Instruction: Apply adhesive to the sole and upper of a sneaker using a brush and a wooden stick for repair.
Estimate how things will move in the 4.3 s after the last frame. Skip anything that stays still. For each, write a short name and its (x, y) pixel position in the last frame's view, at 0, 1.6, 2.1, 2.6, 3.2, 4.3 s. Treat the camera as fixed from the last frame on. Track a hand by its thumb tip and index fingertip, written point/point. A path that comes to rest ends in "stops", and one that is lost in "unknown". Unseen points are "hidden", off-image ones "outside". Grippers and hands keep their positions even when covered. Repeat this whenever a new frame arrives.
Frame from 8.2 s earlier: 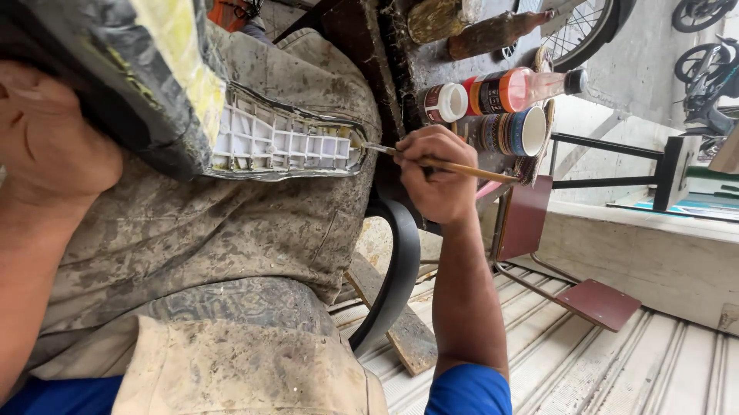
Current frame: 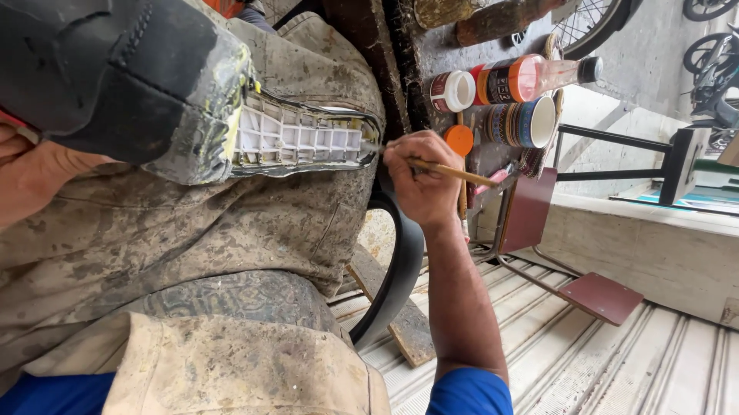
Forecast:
black sneaker with peeled-back sole: hidden hidden (149, 196) (144, 203) (172, 259) (170, 261)
thin wooden glue brush: (439, 168) (555, 148) (525, 116) (515, 133) (408, 231) (358, 260)
right hand: (386, 148)/(392, 156) (498, 123)/(510, 130) (485, 104)/(494, 102) (510, 117)/(510, 129) (364, 207)/(366, 211) (340, 223)/(335, 229)

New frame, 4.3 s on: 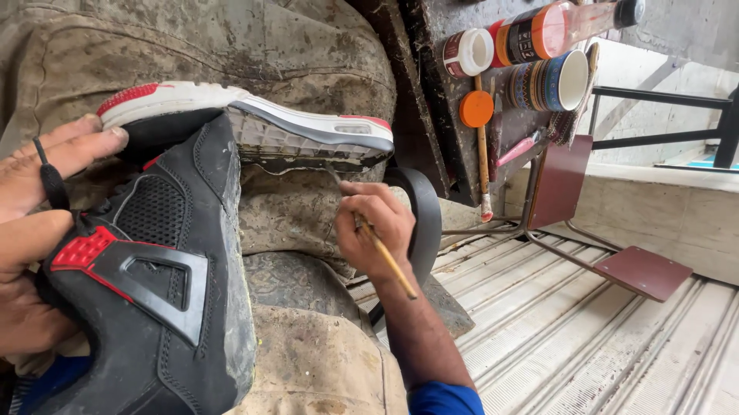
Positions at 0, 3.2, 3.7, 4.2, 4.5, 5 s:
black sneaker with peeled-back sole: (173, 242) (156, 162) (172, 164) (195, 219) stops
thin wooden glue brush: (372, 236) (528, 82) (541, 94) (434, 183) (420, 187) (404, 212)
left hand: (127, 246)/(122, 213) (103, 121)/(77, 118) (89, 151)/(113, 114) (146, 267)/(92, 245) (147, 268)/(94, 248) (145, 270)/(88, 251)
right hand: (351, 199)/(347, 205) (497, 69)/(494, 63) (527, 79)/(532, 79) (395, 172)/(399, 172) (378, 166)/(383, 169) (375, 181)/(368, 185)

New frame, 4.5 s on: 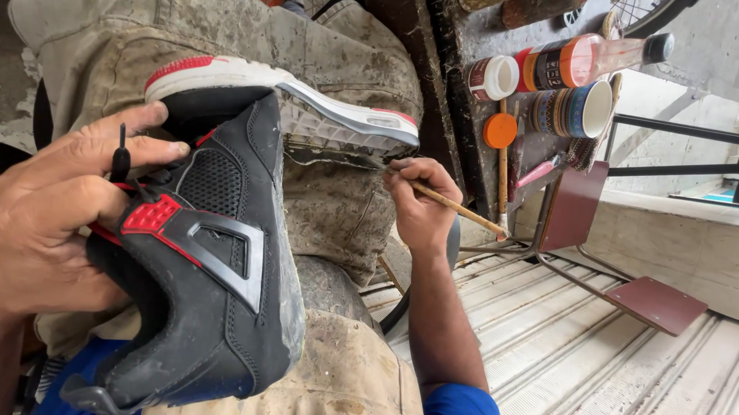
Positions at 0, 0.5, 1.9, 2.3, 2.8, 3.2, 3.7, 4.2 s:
thin wooden glue brush: (436, 197) (419, 220) (374, 233) (366, 242) (347, 230) (379, 234) (408, 241) (403, 232)
left hand: (178, 253)/(133, 229) (176, 254)/(127, 231) (167, 237)/(106, 239) (168, 232)/(102, 239) (167, 239)/(107, 238) (167, 238)/(115, 236) (181, 252)/(124, 237) (183, 253)/(125, 236)
right hand: (396, 174)/(401, 178) (393, 189)/(386, 192) (350, 199)/(346, 201) (333, 212)/(329, 221) (323, 192)/(317, 195) (353, 192)/(351, 199) (387, 197)/(383, 206) (379, 197)/(379, 199)

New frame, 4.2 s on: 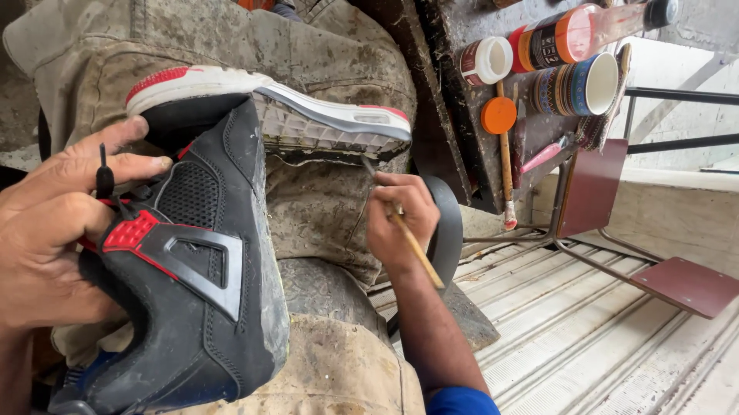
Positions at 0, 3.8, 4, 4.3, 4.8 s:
black sneaker with peeled-back sole: (210, 219) hidden (82, 171) (118, 189) (140, 201)
thin wooden glue brush: (402, 226) (360, 158) (383, 153) (385, 153) (383, 172)
right hand: (376, 192)/(375, 193) (304, 160)/(311, 155) (332, 158)/(338, 154) (331, 158)/(333, 159) (331, 168)/(334, 171)

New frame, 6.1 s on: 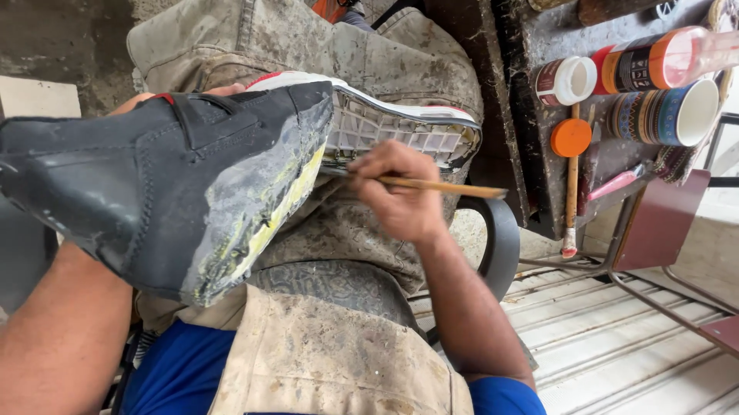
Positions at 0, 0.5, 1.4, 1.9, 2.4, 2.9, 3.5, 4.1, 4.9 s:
black sneaker with peeled-back sole: (202, 173) (204, 172) (292, 71) (322, 56) (358, 39) (283, 64) (192, 126) (182, 120) (296, 53)
thin wooden glue brush: (416, 183) (431, 179) (665, 185) (669, 114) (681, 127) (492, 150) (416, 133) (424, 143) (437, 142)
left hand: (42, 199)/(83, 175) (14, 162)/(53, 133) (240, 103)/(189, 44) unknown
right hand: (356, 178)/(363, 178) (368, 175)/(374, 179) (593, 154)/(615, 154) (616, 109)/(619, 98) (648, 110)/(663, 114) (410, 160)/(423, 150) (343, 157)/(350, 148) (358, 162)/(360, 155) (358, 156)/(370, 155)

